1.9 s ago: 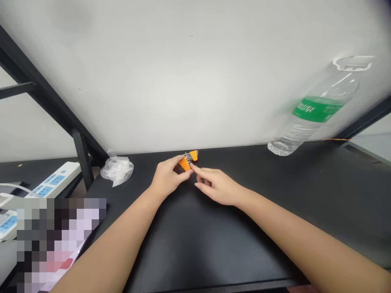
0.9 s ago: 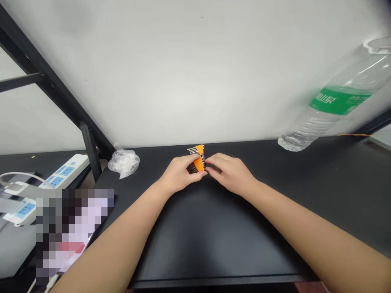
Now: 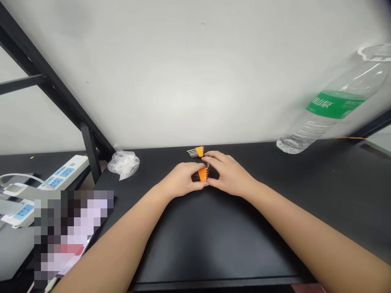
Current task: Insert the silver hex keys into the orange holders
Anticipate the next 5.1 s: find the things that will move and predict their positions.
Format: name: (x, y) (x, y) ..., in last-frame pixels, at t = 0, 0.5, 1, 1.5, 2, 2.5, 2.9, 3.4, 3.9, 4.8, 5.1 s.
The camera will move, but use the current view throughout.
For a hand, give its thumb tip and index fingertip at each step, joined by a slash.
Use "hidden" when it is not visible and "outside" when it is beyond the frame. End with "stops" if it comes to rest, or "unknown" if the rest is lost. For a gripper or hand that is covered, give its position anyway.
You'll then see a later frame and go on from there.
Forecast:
orange hex key holder: (203, 174) (203, 176) (203, 173) (203, 174) (195, 171) (200, 175) (193, 170) (195, 173) (198, 172) (198, 172) (201, 173)
left hand: (207, 182)/(207, 175) (207, 186)/(208, 181) (207, 184)/(208, 172) (208, 183)/(208, 171) (198, 181)/(196, 175) (205, 184)/(203, 178) (198, 179)/(194, 174) (200, 181)/(196, 175) (202, 182)/(196, 178) (204, 183)/(198, 178) (206, 184)/(201, 179)
right hand: (208, 177)/(200, 160) (212, 173)/(208, 166) (213, 175)/(207, 175) (207, 172)/(213, 179) (218, 169)/(223, 176) (209, 175)/(207, 174) (223, 173)/(221, 172) (221, 170)/(217, 173) (209, 173)/(213, 180) (214, 174)/(210, 172) (207, 178)/(210, 184)

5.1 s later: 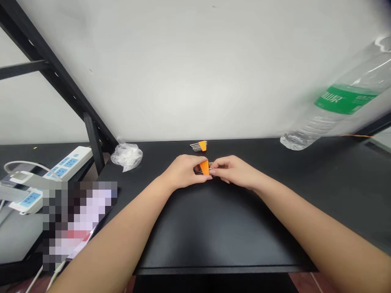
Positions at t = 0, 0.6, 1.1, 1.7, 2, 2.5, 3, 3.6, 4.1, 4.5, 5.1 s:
orange hex key holder: (205, 168) (199, 165) (203, 165) (202, 167) (204, 167) (197, 165) stops
small silver hex key: hidden hidden hidden hidden (211, 171) (212, 172) (217, 178) (217, 179) (222, 182) (222, 182) (217, 179)
left hand: (209, 178)/(205, 173) (204, 175)/(196, 172) (206, 175)/(202, 170) (206, 177)/(202, 171) (208, 177)/(204, 171) (201, 173)/(195, 168) stops
right hand: (211, 173)/(213, 179) (224, 169)/(223, 163) (216, 170)/(211, 170) (212, 173)/(219, 178) (208, 175)/(218, 183) (219, 171)/(223, 177) (223, 169)/(226, 177) (227, 179)/(227, 182) (228, 173)/(227, 177) (223, 171)/(218, 167) (230, 183)/(230, 186)

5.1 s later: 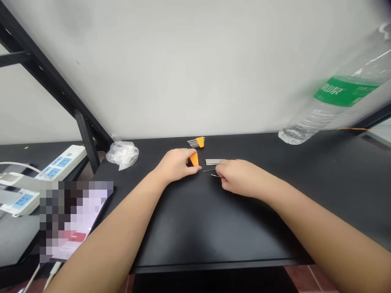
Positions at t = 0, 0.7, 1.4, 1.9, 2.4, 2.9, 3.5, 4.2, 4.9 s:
orange hex key holder: (194, 160) (194, 159) (194, 158) (194, 160) (176, 150) stops
orange hex key holder: (200, 142) (200, 142) (200, 142) (200, 142) (200, 142) (201, 141) (204, 164) (203, 165) (200, 169)
bunch of silver hex keys: (214, 162) (214, 162) (214, 162) (214, 164) (217, 161) (229, 154) (236, 155) stops
bunch of silver hex keys: (194, 143) (194, 143) (194, 143) (194, 143) (194, 143) (197, 141) (197, 165) (199, 168) (209, 167)
left hand: (200, 168)/(192, 165) (200, 168)/(193, 164) (200, 168)/(194, 163) (199, 168)/(197, 161) (181, 153)/(177, 151) (205, 149)/(198, 138) (206, 173)/(204, 167) (207, 176)/(199, 172) (202, 176)/(195, 173)
right hand: (227, 178)/(228, 181) (220, 166)/(213, 162) (221, 168)/(212, 163) (220, 167)/(213, 163) (225, 165)/(216, 161) (228, 153)/(224, 146) (208, 174)/(201, 160) (207, 173)/(207, 164) (212, 166)/(212, 163)

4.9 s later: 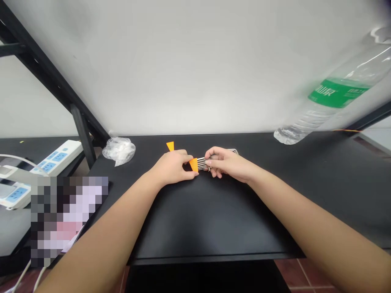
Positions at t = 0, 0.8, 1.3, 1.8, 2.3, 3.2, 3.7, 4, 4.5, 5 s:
orange hex key holder: (194, 165) (191, 163) (189, 163) (181, 159) (178, 158) (175, 164) (175, 162) (176, 162) (184, 153) (186, 151)
bunch of silver hex keys: (233, 151) (233, 151) (233, 151) (233, 151) (233, 151) (233, 151) (210, 152) (222, 153) stops
bunch of silver hex keys: (203, 164) (198, 163) (196, 163) (193, 161) (191, 160) (192, 153) (197, 153) stops
left hand: (196, 172)/(190, 169) (196, 170)/(193, 166) (193, 169)/(188, 165) (186, 166)/(182, 160) (186, 166)/(186, 154) (177, 172)/(183, 159) (180, 170)/(179, 160) (178, 169)/(181, 159) (186, 163)/(190, 152) (188, 161)/(192, 146)
right hand: (206, 162)/(207, 160) (200, 193)/(196, 164) (199, 202)/(194, 168) (196, 193)/(194, 167) (199, 187)/(194, 167) (197, 169)/(195, 159) (208, 152)/(204, 153) (226, 147)/(220, 146) (232, 154)/(230, 151) (228, 146)/(225, 145)

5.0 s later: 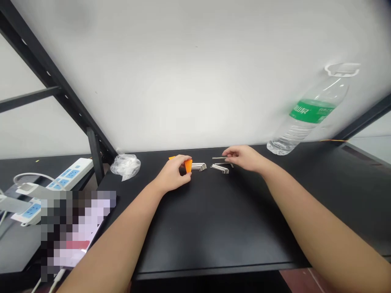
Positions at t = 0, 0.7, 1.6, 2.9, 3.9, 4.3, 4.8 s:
orange hex key holder: (188, 165) (197, 171) (190, 168) stops
silver hex key: (221, 158) (200, 166) (192, 161) (193, 160) (193, 161) (193, 161) hidden
silver hex key: hidden hidden hidden hidden (221, 166) (229, 163) (203, 163)
left hand: (190, 174)/(194, 160) (199, 179)/(202, 165) (194, 177)/(195, 160) stops
right hand: (226, 160)/(224, 158) (207, 168)/(196, 169) (225, 170)/(226, 168) (226, 170)/(225, 168) (229, 168)/(225, 167) (238, 169)/(237, 167) (214, 164)/(207, 166)

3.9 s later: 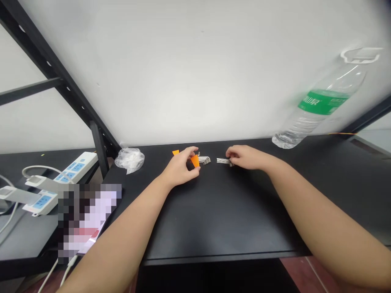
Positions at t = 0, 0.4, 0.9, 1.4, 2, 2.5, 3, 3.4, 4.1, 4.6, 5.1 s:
silver hex key: (225, 159) (232, 157) (208, 156) (207, 154) (205, 159) (204, 158) (197, 151) (196, 150) hidden hidden hidden
silver hex key: hidden hidden hidden hidden hidden hidden hidden (228, 158) (207, 156) stops
left hand: (199, 169)/(199, 150) (198, 169)/(198, 151) (199, 169)/(201, 152) (199, 169)/(201, 152) (204, 173)/(208, 157) (204, 174)/(208, 159) (197, 165)/(198, 150) (197, 165)/(197, 149) (200, 167)/(201, 152) (201, 170)/(203, 156) (203, 171)/(204, 156)
right hand: (233, 161)/(229, 160) (242, 162)/(241, 160) (219, 157)/(211, 159) (220, 156)/(211, 158) (212, 163)/(206, 164) (210, 162)/(209, 166) (233, 158)/(232, 160) (238, 161)/(237, 160) (219, 156)/(210, 158) (222, 155)/(212, 158) (221, 158)/(210, 161)

